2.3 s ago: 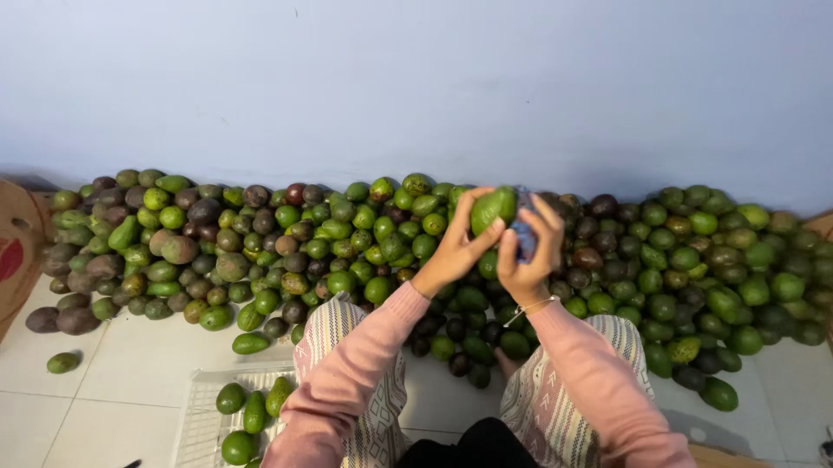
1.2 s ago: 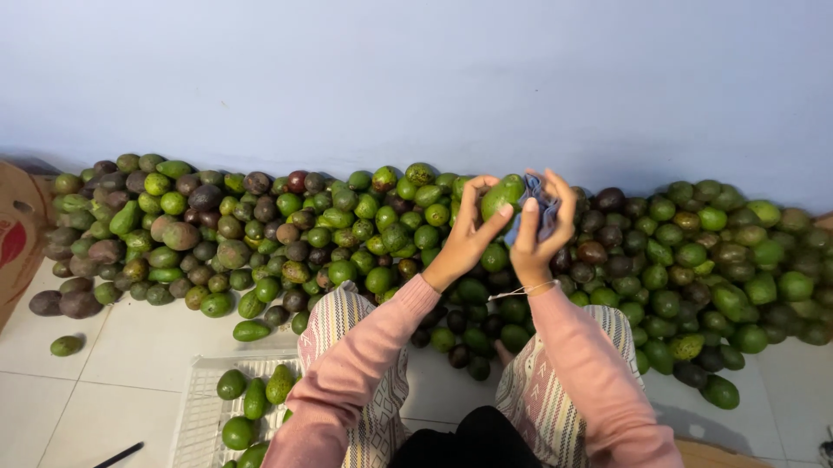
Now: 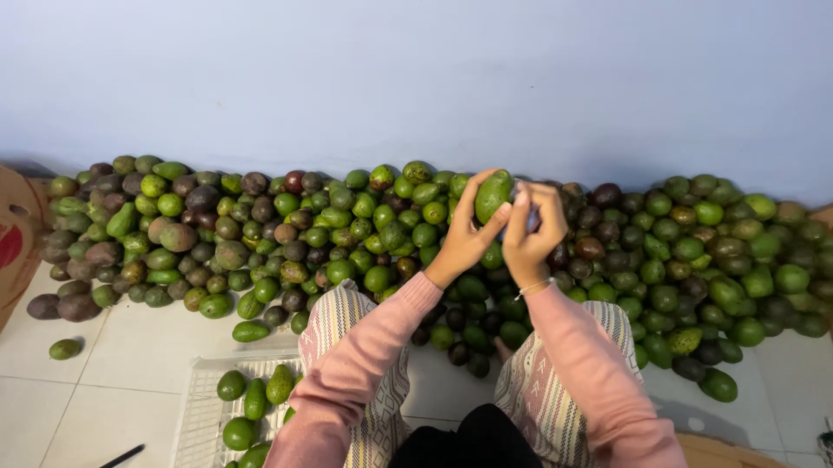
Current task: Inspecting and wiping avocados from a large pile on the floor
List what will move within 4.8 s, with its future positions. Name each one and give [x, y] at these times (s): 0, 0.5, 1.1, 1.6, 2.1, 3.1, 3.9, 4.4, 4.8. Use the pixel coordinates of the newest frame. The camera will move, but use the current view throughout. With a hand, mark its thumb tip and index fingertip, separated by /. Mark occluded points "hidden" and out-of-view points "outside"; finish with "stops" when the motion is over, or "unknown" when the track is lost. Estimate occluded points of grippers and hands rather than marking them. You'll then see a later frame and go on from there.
elongated green avocado: [493, 196] [496, 197] [496, 199] [498, 201] [495, 198] [498, 200] [486, 189] [488, 188] [533, 193]
blue cloth: [528, 212] [523, 218] [532, 218] [531, 219] [527, 224] [544, 214] [518, 214] [520, 213] [565, 224]
left hand: [508, 205]/[500, 168] [507, 204]/[504, 173] [507, 215]/[491, 168] [508, 215]/[501, 177] [503, 207]/[499, 176] [515, 219]/[501, 174] [502, 201]/[487, 168] [504, 201]/[489, 171] [549, 203]/[541, 175]
right hand: [526, 190]/[516, 197] [518, 202]/[519, 191] [526, 189]/[520, 196] [531, 189]/[519, 190] [528, 194]/[519, 187] [529, 178]/[518, 185] [516, 184]/[508, 178] [515, 184]/[509, 180] [564, 191]/[557, 188]

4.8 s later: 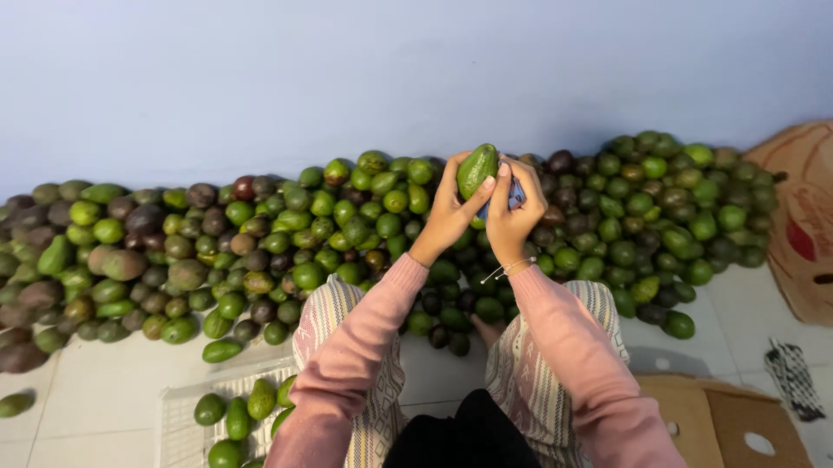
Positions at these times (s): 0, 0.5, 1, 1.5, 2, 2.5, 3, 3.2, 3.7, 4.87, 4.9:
elongated green avocado: [478, 170] [411, 172] [331, 203] [329, 203] [334, 200] [343, 196] [408, 166] [460, 160] [513, 160] [330, 154] [327, 153]
blue cloth: [512, 196] [449, 190] [364, 215] [363, 212] [368, 211] [378, 211] [441, 184] [489, 183] [543, 180] [370, 149] [369, 152]
left hand: [494, 178]/[483, 150] [427, 176]/[409, 154] [349, 206]/[329, 184] [350, 206]/[328, 185] [351, 202]/[335, 184] [359, 204]/[334, 177] [423, 174]/[410, 146] [475, 169]/[466, 142] [524, 169]/[518, 142] [332, 153]/[312, 132] [329, 152]/[314, 133]
right hand: [506, 164]/[499, 162] [436, 162]/[428, 162] [347, 189]/[337, 189] [348, 189]/[340, 189] [354, 187]/[346, 187] [362, 190]/[356, 181] [432, 158]/[427, 156] [488, 155]/[482, 153] [542, 158]/[537, 153] [351, 131]/[345, 141] [349, 133]/[341, 142]

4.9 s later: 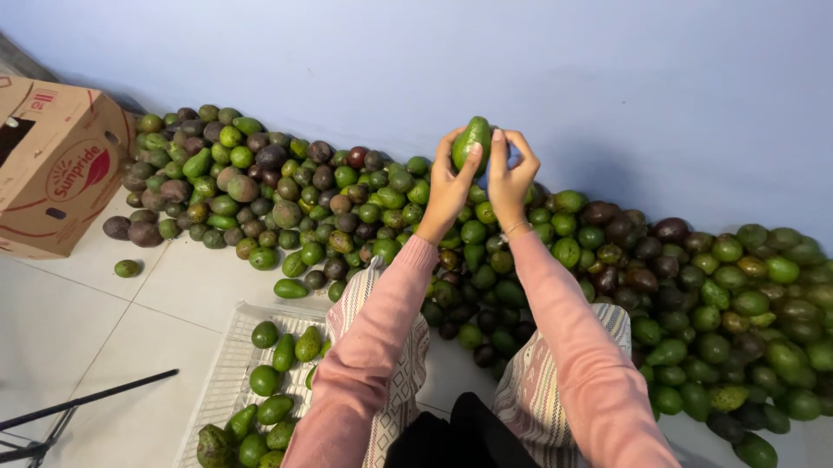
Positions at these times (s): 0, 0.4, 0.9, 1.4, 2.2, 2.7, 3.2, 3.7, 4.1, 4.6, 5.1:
elongated green avocado: [471, 146] [469, 150] [472, 153] [480, 163] [499, 164] [501, 157] [503, 164] [500, 158] [497, 156] [492, 157] [455, 147]
blue cloth: [512, 156] [502, 176] [506, 166] [510, 182] [534, 177] [532, 177] [533, 183] [525, 188] [522, 184] [527, 186] [503, 200]
left hand: [475, 145]/[464, 125] [490, 161]/[468, 126] [489, 165]/[466, 132] [486, 162]/[479, 137] [498, 159]/[500, 146] [511, 165]/[499, 141] [499, 157]/[505, 145] [489, 154]/[499, 140] [502, 159]/[496, 139] [507, 162]/[488, 139] [459, 140]/[451, 137]
right hand: [500, 133]/[489, 140] [498, 142]/[489, 143] [505, 143]/[494, 144] [506, 153]/[498, 155] [530, 149]/[521, 152] [533, 153]/[525, 156] [532, 153]/[525, 155] [522, 162]/[518, 161] [516, 163]/[514, 160] [521, 158]/[516, 160] [492, 177]/[496, 185]

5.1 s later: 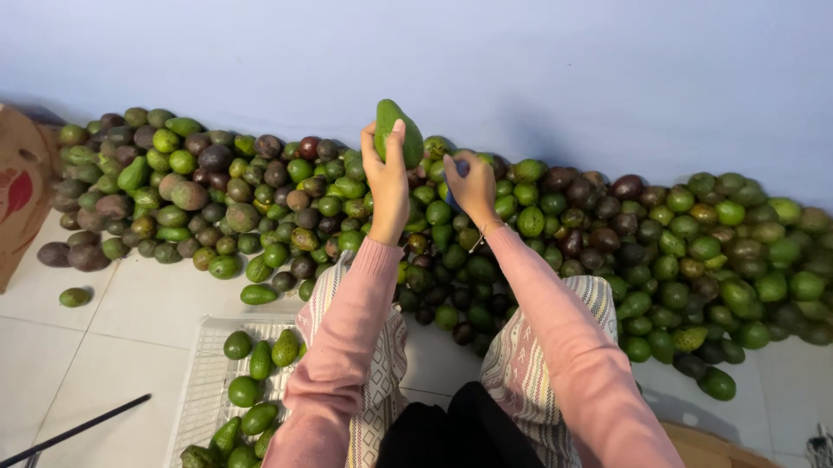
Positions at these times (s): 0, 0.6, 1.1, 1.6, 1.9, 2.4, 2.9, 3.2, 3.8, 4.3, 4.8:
elongated green avocado: [397, 133] [244, 415] [246, 462] hidden hidden hidden hidden hidden hidden hidden hidden
blue cloth: [458, 179] [432, 234] stops
round speckled green avocado: [439, 213] [439, 213] [439, 213] [439, 213] [393, 209] [471, 142] [501, 162] [491, 161] [419, 139] [398, 137] [406, 142]
left hand: [399, 125]/[393, 121] [220, 403]/[229, 416] [241, 458]/[242, 458] [270, 374]/[270, 372] [254, 259]/[251, 253] [476, 155]/[477, 111] [487, 153]/[497, 127] [483, 155]/[487, 127] [429, 144]/[415, 106] [404, 136]/[390, 102] [415, 152]/[395, 107]
right hand: [444, 157]/[450, 164] [443, 181]/[451, 183] [406, 211]/[414, 188] [415, 221]/[397, 213] [394, 225]/[384, 198] [450, 168]/[497, 133] [483, 178]/[516, 142] [473, 182]/[511, 137] [413, 164]/[428, 128] [394, 170]/[412, 131] [396, 171]/[421, 126]

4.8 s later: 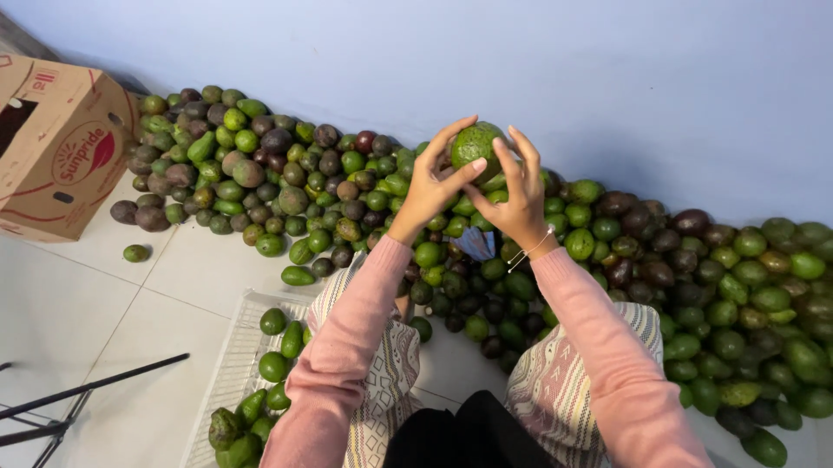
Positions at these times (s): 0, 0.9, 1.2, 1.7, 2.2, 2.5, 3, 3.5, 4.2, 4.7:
round speckled green avocado: [478, 152] [500, 158] [503, 158] [511, 148] [511, 152] [515, 155] [520, 152] [521, 160] stops
left hand: [486, 164]/[473, 116] [496, 162]/[492, 121] [492, 156]/[494, 130] [501, 166]/[498, 121] [507, 157]/[505, 116] [515, 161]/[512, 114] [522, 157]/[513, 111] [522, 155]/[518, 124] [525, 162]/[521, 116] [523, 159]/[524, 118]
right hand: [462, 180]/[498, 139] [484, 181]/[500, 166] [481, 183]/[499, 161] [493, 171]/[535, 135] [484, 184]/[533, 134] [497, 179]/[547, 134] [502, 175]/[549, 142] [495, 189]/[548, 142] [509, 185]/[549, 157] [509, 181]/[548, 147]

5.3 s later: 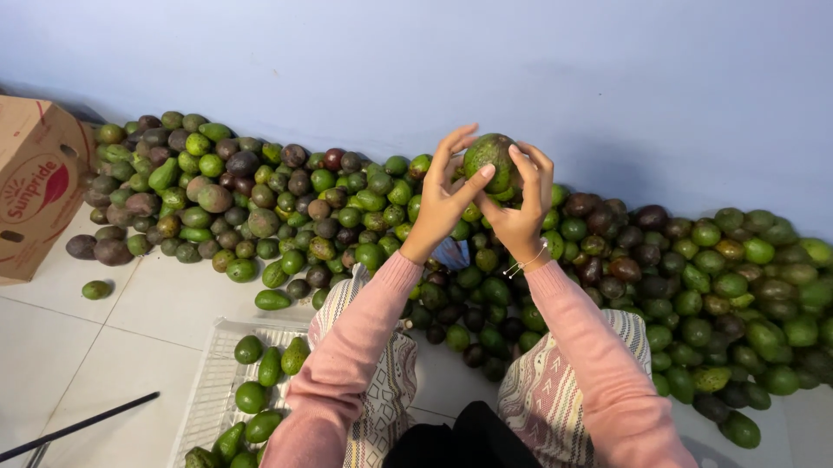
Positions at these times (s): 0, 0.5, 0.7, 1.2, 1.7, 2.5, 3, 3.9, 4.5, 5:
left hand: [492, 167]/[474, 123] [491, 177]/[481, 129] [488, 173]/[476, 128] [484, 175]/[477, 129] [494, 176]/[487, 131] [473, 159]/[471, 126] [474, 158]/[465, 121] [496, 181]/[489, 138] [495, 181]/[486, 132] [490, 175]/[475, 117]
right hand: [476, 177]/[513, 149] [479, 182]/[507, 148] [477, 180]/[509, 142] [479, 184]/[518, 145] [481, 184]/[514, 147] [471, 187]/[500, 157] [466, 190]/[506, 162] [471, 184]/[514, 146] [466, 184]/[510, 150] [477, 187]/[516, 146]

